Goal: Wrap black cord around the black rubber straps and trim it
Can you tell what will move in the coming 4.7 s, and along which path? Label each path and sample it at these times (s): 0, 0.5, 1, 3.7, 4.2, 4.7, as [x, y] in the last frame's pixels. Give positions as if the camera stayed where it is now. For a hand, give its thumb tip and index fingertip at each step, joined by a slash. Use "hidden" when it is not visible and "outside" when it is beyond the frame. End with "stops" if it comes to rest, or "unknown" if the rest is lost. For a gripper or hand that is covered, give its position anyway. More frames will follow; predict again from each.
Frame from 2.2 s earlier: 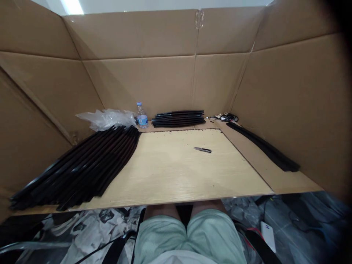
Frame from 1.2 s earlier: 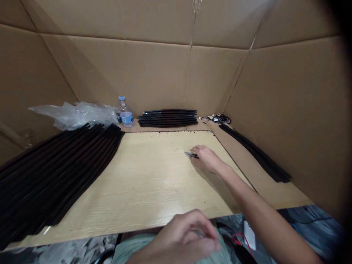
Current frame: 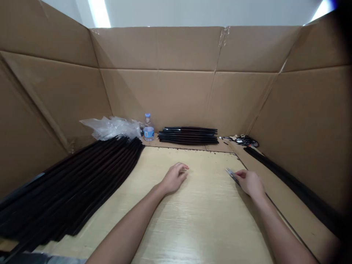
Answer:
left hand: [187, 174]/[189, 170] [183, 164]/[180, 163] [199, 185]/[204, 183] unknown
right hand: [233, 174]/[234, 176] [227, 156]/[225, 150] [194, 171]/[189, 163] outside outside outside

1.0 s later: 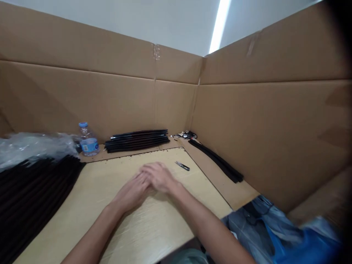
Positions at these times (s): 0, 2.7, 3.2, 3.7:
right hand: [146, 177]/[141, 171] outside/[248, 263] outside outside

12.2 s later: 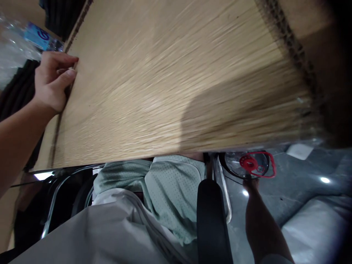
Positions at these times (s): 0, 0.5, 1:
thin black cord: [242, 178] [260, 174] [298, 165]

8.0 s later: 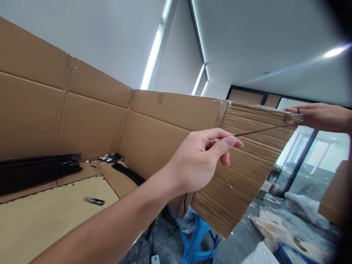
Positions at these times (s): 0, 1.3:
thin black cord: [259, 131] [31, 212]

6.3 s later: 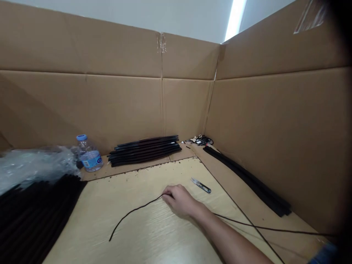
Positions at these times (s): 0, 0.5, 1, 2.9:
thin black cord: [159, 197] [160, 201] [160, 202] [159, 228]
small bunch of black rubber straps: [247, 178] [247, 178] [247, 178] [223, 166]
right hand: [164, 196]/[162, 200] [165, 197]/[165, 202] [167, 193]/[167, 200] [228, 167]/[227, 168]

